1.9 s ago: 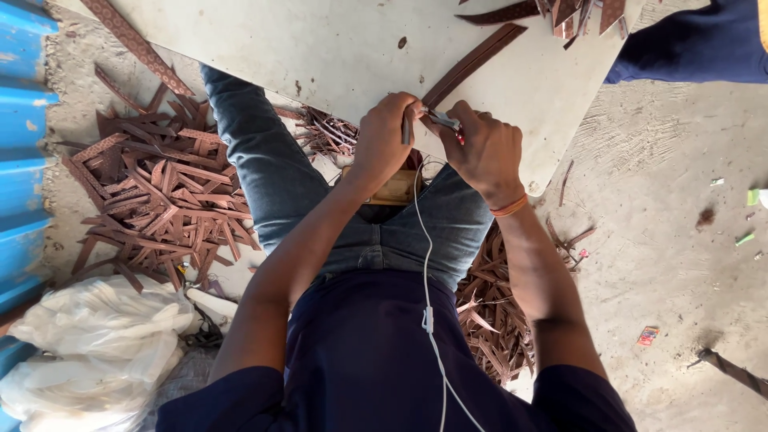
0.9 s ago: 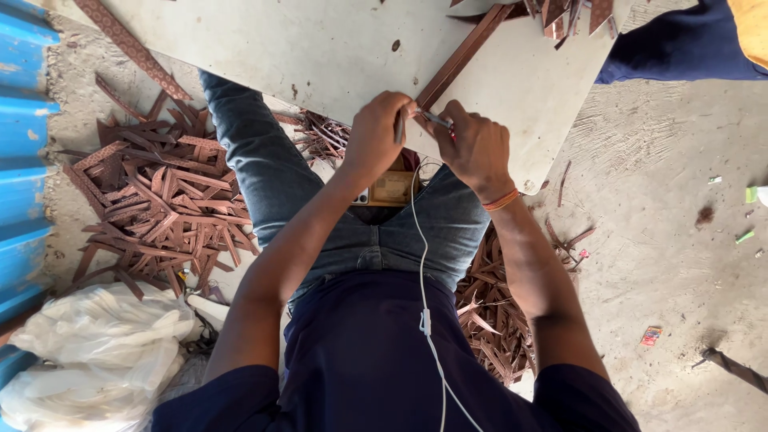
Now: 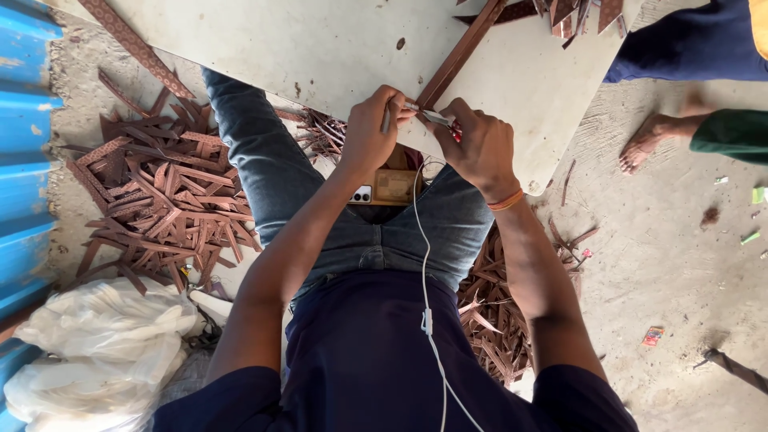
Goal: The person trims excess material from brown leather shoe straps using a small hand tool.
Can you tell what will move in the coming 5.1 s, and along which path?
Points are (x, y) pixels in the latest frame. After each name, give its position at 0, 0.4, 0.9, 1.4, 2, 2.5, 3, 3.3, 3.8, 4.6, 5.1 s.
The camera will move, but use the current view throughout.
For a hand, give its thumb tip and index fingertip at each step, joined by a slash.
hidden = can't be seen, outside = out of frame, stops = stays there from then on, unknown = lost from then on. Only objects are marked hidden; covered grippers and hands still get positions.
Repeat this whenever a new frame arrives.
small red-handled thread snips: (442, 120) (433, 115) (430, 113) (434, 123) (423, 131) (399, 114) (406, 134) (420, 143) (448, 98) (495, 114) (480, 121)
brown V-shaped leather strap: (431, 95) (428, 94) (429, 97) (425, 102) (398, 95) (397, 94) (403, 108) (417, 114) (120, 189) hidden hidden
brown V-shaped leather strap: hidden hidden hidden hidden hidden hidden hidden hidden hidden (398, 19) (414, 71)
left hand: (397, 96)/(403, 105) (394, 92)/(400, 103) (391, 99)/(397, 108) (377, 89)/(388, 102) (369, 103)/(368, 98) (363, 105)/(365, 102) (345, 106)/(359, 112) (290, 139)/(298, 143) (379, 136)/(377, 133) (395, 49)/(401, 40) (398, 101)/(397, 91)
right hand: (429, 118)/(446, 117) (423, 114)/(443, 119) (420, 114)/(441, 115) (419, 127)/(436, 128) (410, 127)/(419, 109) (391, 120)/(403, 110) (388, 136)/(407, 125) (399, 155)/(406, 139) (436, 104)/(432, 88) (480, 99)/(472, 101) (460, 121)/(469, 125)

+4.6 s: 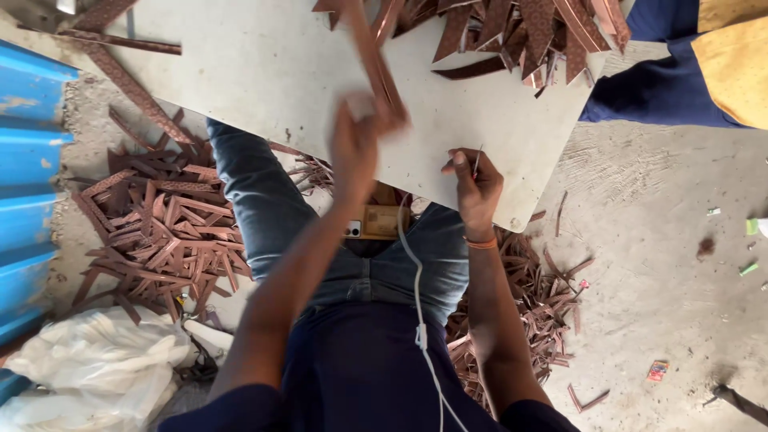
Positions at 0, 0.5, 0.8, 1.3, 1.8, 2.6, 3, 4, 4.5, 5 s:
small red-handled thread snips: (475, 166) (463, 171) (460, 143) (436, 165) (411, 157) (412, 159) (407, 154) (404, 152) (408, 161) (405, 160)
brown V-shaped leather strap: (382, 86) (400, 127) (404, 131) (404, 135) (401, 136) (402, 136) (402, 136) (397, 137) stops
left hand: (379, 112)/(385, 104) (385, 154)/(384, 145) (392, 149)/(395, 134) (394, 147)/(397, 139) (388, 139)/(392, 139) (385, 135)/(387, 141) (390, 141)/(392, 143) (384, 167)/(389, 152) (380, 144)/(382, 144) (374, 140)/(380, 143)
right hand: (460, 153)/(454, 153) (445, 171)/(453, 174) (446, 142)/(457, 129) (409, 165)/(414, 158) (414, 157)/(416, 147) (406, 155)/(407, 151) (406, 155)/(408, 148) (406, 154)/(409, 151) (401, 156)/(411, 158) (399, 157)/(410, 161)

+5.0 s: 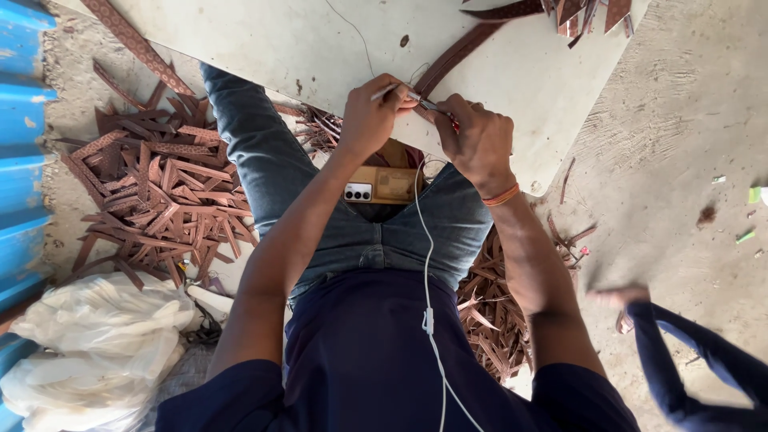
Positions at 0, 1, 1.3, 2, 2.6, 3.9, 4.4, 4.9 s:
small red-handled thread snips: (439, 112) (447, 108) (434, 109) (434, 107) (429, 111) (430, 109) (430, 132) (314, 206)
brown V-shaped leather strap: (427, 86) (422, 87) (423, 91) (420, 88) (418, 88) (415, 89) (408, 103) (276, 192)
left hand: (403, 90)/(408, 94) (396, 94)/(400, 94) (398, 94)/(402, 96) (402, 100)/(399, 97) (386, 91)/(391, 98) (376, 94)/(385, 100) (365, 110)/(374, 111) (255, 154)/(261, 139)
right hand: (433, 109)/(444, 113) (431, 104)/(445, 103) (423, 110)/(439, 108) (423, 105)/(439, 100) (422, 110)/(434, 103) (415, 109)/(426, 109) (413, 138)/(436, 122) (310, 216)/(289, 175)

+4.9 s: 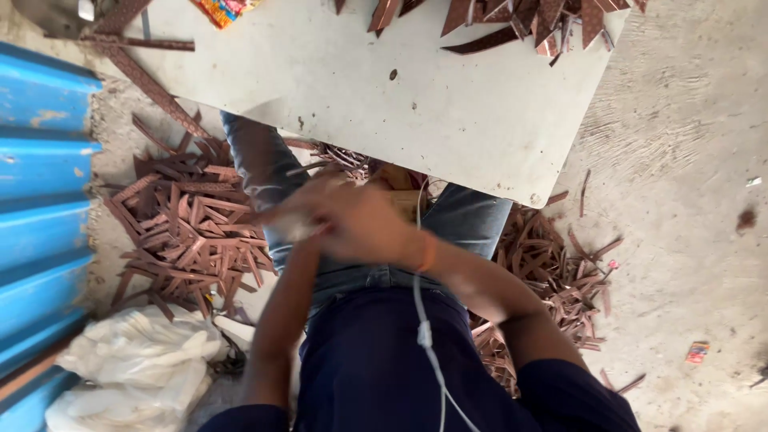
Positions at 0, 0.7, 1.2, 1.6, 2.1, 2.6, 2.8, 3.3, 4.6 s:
small red-handled thread snips: (310, 227) (490, 149) (498, 153) (531, 172) (469, 189) (475, 121) (436, 148) (429, 148) (371, 166)
brown V-shaped leather strap: hidden hidden outside (449, 178) (418, 116) (409, 121) (404, 118) (406, 125) (336, 132)
right hand: (307, 237)/(285, 200) (478, 137)/(474, 141) (488, 138)/(480, 141) (507, 161)/(498, 165) (451, 186)/(445, 187) (459, 121)/(466, 119) (416, 145)/(418, 142) (421, 144)/(428, 131) (350, 180)/(354, 154)

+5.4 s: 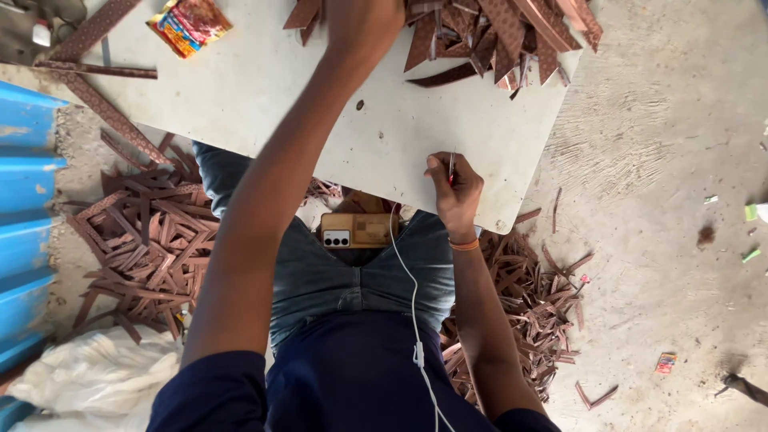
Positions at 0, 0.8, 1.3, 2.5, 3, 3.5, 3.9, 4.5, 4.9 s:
small red-handled thread snips: (452, 169) (432, 201) (417, 160) (403, 174) (392, 176) (378, 174) (374, 170) (373, 169) (386, 170)
brown V-shaped leather strap: hidden (398, 156) (361, 151) stops
right hand: (433, 159)/(432, 160) (421, 180)/(416, 169) (409, 157)/(414, 142) (395, 171)/(400, 160) (382, 170)/(386, 158) (377, 175)/(380, 167) (375, 168)/(377, 166) stops

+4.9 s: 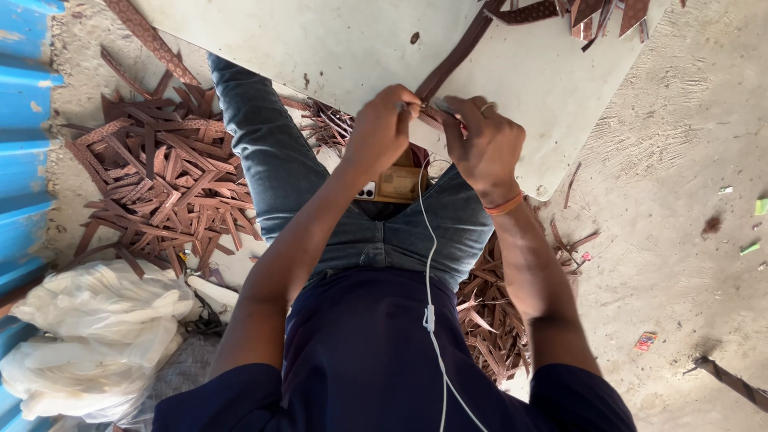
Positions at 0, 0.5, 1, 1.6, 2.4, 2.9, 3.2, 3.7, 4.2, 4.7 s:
small red-handled thread snips: (451, 115) (433, 111) (451, 119) (479, 100) (470, 124) (451, 118) (447, 117) (451, 115) (451, 114) (452, 121)
left hand: (408, 110)/(412, 107) (408, 101)/(411, 100) (436, 99)/(422, 92) (416, 107)/(415, 96) (419, 97)/(417, 95) (428, 104)/(424, 103) (427, 106)/(424, 105) (423, 105)/(422, 103) (421, 130)/(425, 110) (415, 102)/(417, 101)
right hand: (441, 109)/(446, 105) (436, 112)/(441, 107) (439, 116)/(445, 102) (451, 99)/(474, 67) (448, 116)/(465, 101) (448, 115)/(459, 108) (440, 112)/(450, 115) (441, 111)/(453, 108) stops

